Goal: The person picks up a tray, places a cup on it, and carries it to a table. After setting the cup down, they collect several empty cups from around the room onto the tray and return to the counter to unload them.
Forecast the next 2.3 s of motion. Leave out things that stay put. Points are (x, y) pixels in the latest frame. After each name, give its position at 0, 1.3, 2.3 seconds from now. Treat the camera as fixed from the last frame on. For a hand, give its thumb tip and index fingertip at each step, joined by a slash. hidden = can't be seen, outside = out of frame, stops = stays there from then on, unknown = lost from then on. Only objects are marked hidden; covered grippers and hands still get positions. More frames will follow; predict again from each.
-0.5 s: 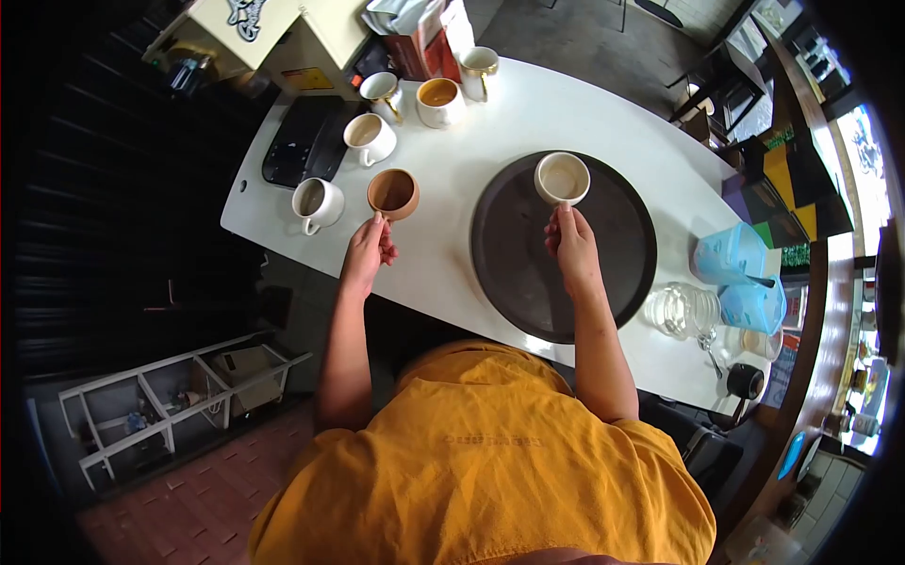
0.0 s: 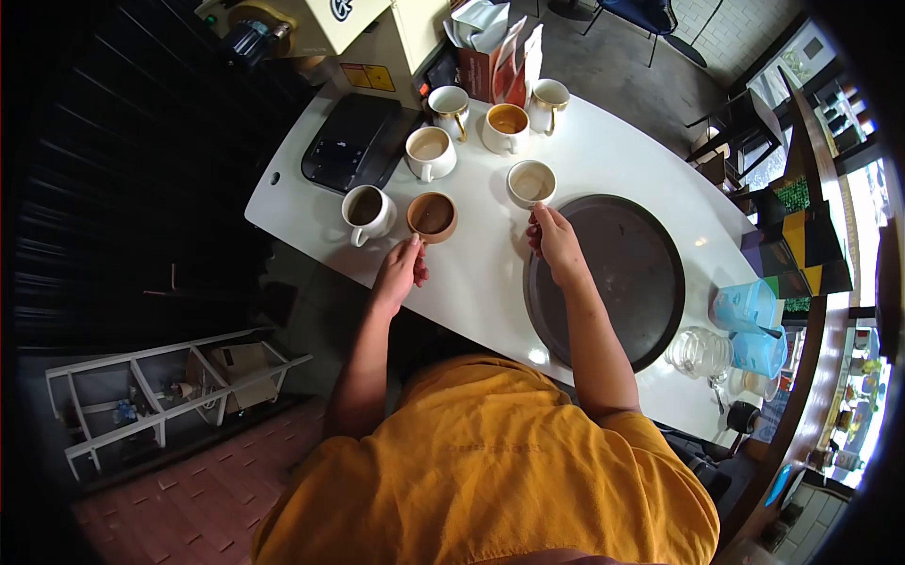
cream ceramic mug: (532, 185) (499, 181) (497, 174)
left hand: (413, 233)/(421, 252) (410, 227)/(421, 240) (471, 252)/(458, 272)
right hand: (538, 199)/(529, 220) (509, 194)/(500, 214) (598, 228)/(595, 235)

